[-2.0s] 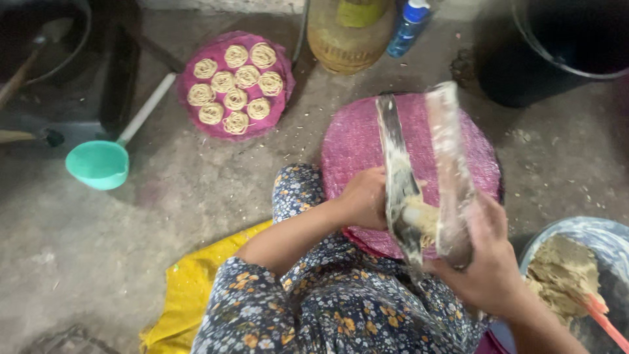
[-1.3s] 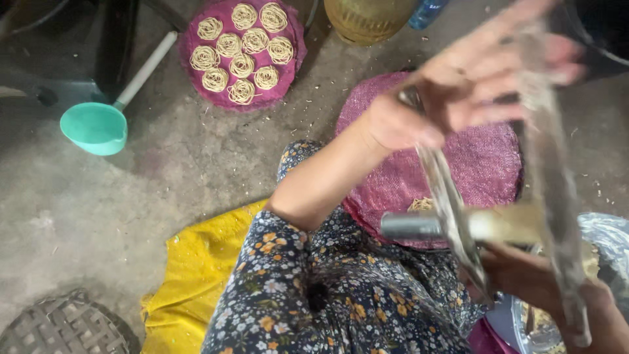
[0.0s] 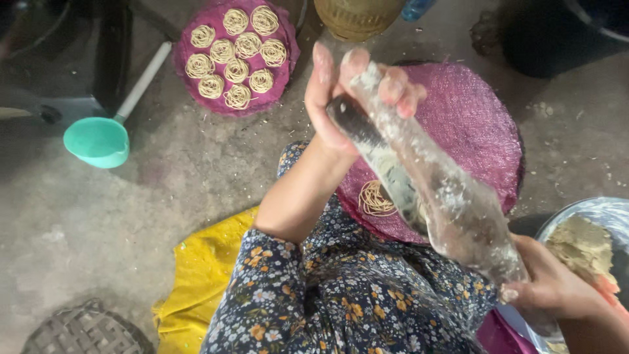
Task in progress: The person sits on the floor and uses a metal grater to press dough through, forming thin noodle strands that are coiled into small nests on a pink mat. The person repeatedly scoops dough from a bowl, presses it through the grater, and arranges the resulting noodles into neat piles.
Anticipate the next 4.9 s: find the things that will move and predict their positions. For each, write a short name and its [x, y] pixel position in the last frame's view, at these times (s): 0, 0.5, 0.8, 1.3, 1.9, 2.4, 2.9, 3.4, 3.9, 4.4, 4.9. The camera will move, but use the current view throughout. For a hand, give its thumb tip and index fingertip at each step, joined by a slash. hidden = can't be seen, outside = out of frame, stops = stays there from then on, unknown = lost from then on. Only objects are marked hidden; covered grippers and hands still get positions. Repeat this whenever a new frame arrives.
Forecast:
metal noodle press barrel with flat handles: [403, 189] [418, 201] [413, 199] [443, 168] [443, 161] [432, 149] [423, 149] [424, 167] [447, 144] [410, 144] [379, 151]
metal noodle press plunger with flat handles: [454, 202] [471, 219] [460, 214] [492, 180] [479, 158] [472, 153] [462, 162] [462, 181] [483, 163] [448, 140] [402, 140]
left hand: [320, 50]/[352, 90] [375, 87]/[446, 119] [412, 183]/[417, 181] [395, 169]/[396, 139] outside/[434, 19] outside/[406, 25] outside/[385, 33] [430, 81]/[460, 128] [437, 144]/[430, 165] outside [282, 10]/outside
right hand: [514, 292]/[486, 248] [517, 312]/[494, 259] [502, 301]/[484, 245] [516, 279]/[489, 237] [522, 224]/[497, 212] [519, 232]/[500, 217] [508, 243]/[488, 214] [506, 257]/[495, 224] [511, 235]/[502, 208] [490, 211]/[478, 192] [443, 182]/[431, 189]

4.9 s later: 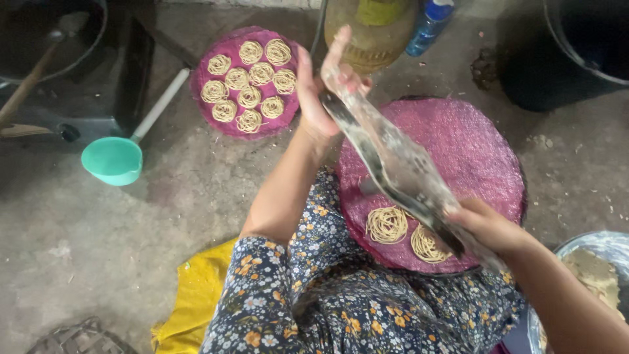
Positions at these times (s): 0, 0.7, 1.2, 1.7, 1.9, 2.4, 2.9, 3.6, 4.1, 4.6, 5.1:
metal noodle press barrel with flat handles: [385, 179] [371, 170] [386, 176] [382, 171] [396, 155] [406, 163] [409, 156] [407, 144] [423, 160] [426, 143] [464, 143]
metal noodle press plunger with flat handles: [408, 169] [396, 162] [417, 183] [418, 180] [431, 170] [436, 155] [436, 148] [432, 135] [452, 159] [456, 142] [497, 139]
left hand: [299, 49]/[348, 29] [262, 22]/outside [325, 66]/[396, 85] [392, 166]/[403, 161] [385, 157]/[390, 176] [321, 5]/outside [344, 25]/[389, 12] outside [353, 12]/[419, 3] [419, 117]/[424, 150] [393, 156]/[389, 142]
right hand: [448, 211]/[436, 217] [445, 222]/[440, 208] [465, 248]/[452, 219] [459, 242]/[449, 214] [465, 232]/[455, 208] [479, 212]/[458, 207] [468, 183]/[459, 194] [463, 179]/[465, 171] [478, 210]/[477, 195] [482, 197]/[476, 188] [510, 205]/[497, 196]

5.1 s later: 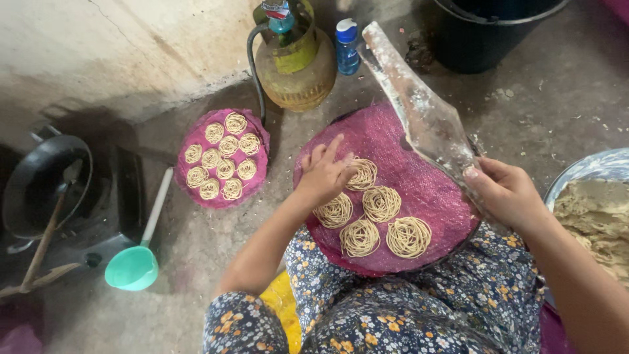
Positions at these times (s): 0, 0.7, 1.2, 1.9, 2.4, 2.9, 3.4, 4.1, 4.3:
metal noodle press barrel with flat handles: [406, 136] [443, 164] [488, 241] [431, 153] [430, 178] [395, 185] [425, 195] [524, 225] [521, 222]
metal noodle press plunger with flat handles: [430, 120] [461, 119] [602, 248] [564, 198] [504, 206] [471, 214] [493, 226] [481, 245] [477, 251]
wooden-handled dough spatula: hidden hidden hidden hidden outside outside [594, 318] outside outside
left hand: [353, 172]/[350, 159] [442, 142]/[424, 141] [472, 240]/[467, 232] [481, 175]/[499, 136] [455, 188]/[472, 153] [420, 223]/[443, 192] [445, 231]/[466, 196] [536, 226]/[540, 200] [526, 211]/[529, 188]
right hand: [469, 174]/[459, 169] [489, 145]/[494, 118] [567, 240]/[597, 200] [594, 244]/outside outside outside [592, 324]/[592, 320] outside outside/[626, 195]

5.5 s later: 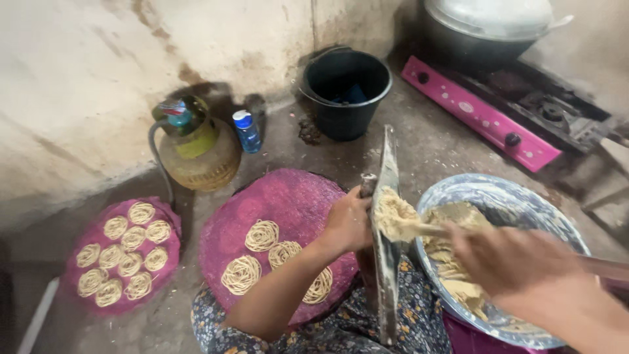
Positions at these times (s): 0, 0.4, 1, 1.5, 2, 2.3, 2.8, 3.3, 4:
metal noodle press barrel with flat handles: [385, 226] [352, 208] [393, 227] [374, 219] [363, 201] [383, 206] [361, 204] [339, 201] [312, 195]
metal noodle press plunger with flat handles: [370, 270] [383, 262] [387, 263] [390, 263] [394, 253] [411, 269] [386, 260] [381, 268] [368, 256]
wooden-handled dough spatula: [447, 233] [456, 217] [458, 214] [449, 219] [442, 227] [442, 226] [426, 233] [427, 251] [510, 244]
left hand: [382, 227]/[381, 202] [368, 202]/[368, 187] [390, 229]/[388, 208] [376, 216]/[373, 200] [371, 201]/[365, 185] [390, 206]/[384, 185] [368, 198]/[368, 191] [360, 204]/[361, 190] [344, 211]/[343, 189]
right hand: [476, 244]/[457, 227] [475, 240]/[481, 220] [477, 229]/[512, 230] [477, 236]/[460, 218] [469, 256]/[468, 245] [444, 243]/[453, 233] [439, 246]/[444, 234] [442, 267]/[439, 252] [497, 272]/[496, 247]

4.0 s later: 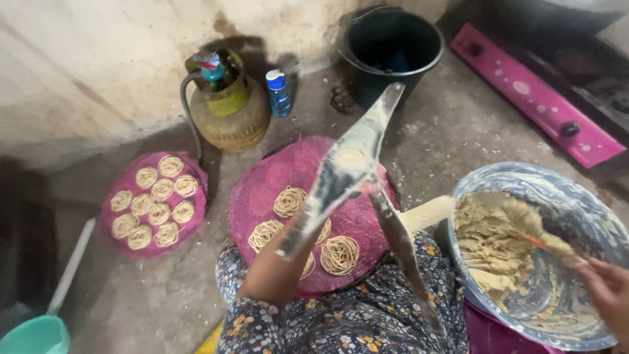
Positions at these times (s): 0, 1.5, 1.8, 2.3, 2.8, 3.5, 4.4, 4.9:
metal noodle press barrel with flat handles: [346, 167] [366, 194] [371, 236] [389, 202] [381, 197] [375, 219] [408, 204] [421, 204]
metal noodle press plunger with flat handles: [398, 236] [404, 182] [431, 214] [422, 194] [424, 207] [415, 223] [450, 217] [462, 213]
wooden-handled dough spatula: [552, 243] [487, 275] stops
left hand: [379, 187]/[380, 164] [377, 209]/[380, 164] [311, 193]/[352, 92] [312, 110]/[339, 123] [297, 101]/[319, 120] [291, 118]/[312, 141] [384, 196]/[382, 203] [367, 204]/[370, 208]
right hand: [537, 271]/[540, 245] [428, 262]/[418, 189] [502, 294]/[433, 266] [473, 235]/[453, 230] [486, 260]/[471, 240] [467, 282]/[450, 248] [481, 280]/[474, 241] [491, 280]/[478, 246]

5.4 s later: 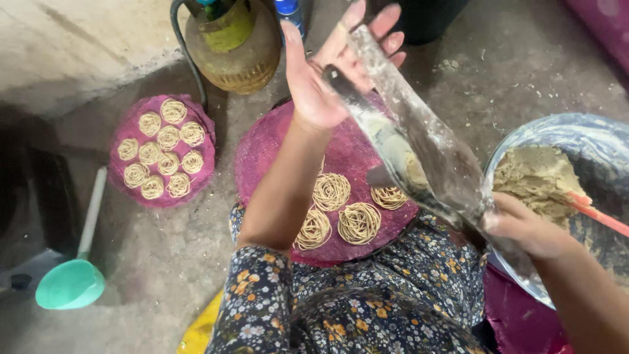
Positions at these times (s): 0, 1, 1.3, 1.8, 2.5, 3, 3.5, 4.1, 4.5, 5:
metal noodle press barrel with flat handles: [405, 165] [367, 147] [351, 138] [372, 156] [402, 116] [404, 124] [392, 110] [392, 122] [408, 137] [415, 117]
metal noodle press plunger with flat handles: [447, 162] [402, 146] [387, 134] [405, 155] [438, 119] [428, 113] [421, 104] [414, 111] [435, 132] [445, 113]
left hand: [286, 33]/[365, 7] [251, 44]/[296, 15] [223, 35]/outside [334, 67]/[376, 81] [370, 126]/[362, 114] [310, 3]/outside outside outside [318, 22]/[369, 5] [407, 100]/[421, 119]
right hand: [493, 222]/[471, 202] [442, 181]/[452, 178] [431, 176]/[436, 160] [445, 198]/[444, 175] [470, 173]/[458, 158] [465, 142]/[455, 162] [468, 140]/[462, 141] [452, 148]/[453, 131] [473, 173]/[467, 161] [478, 162]/[471, 151]

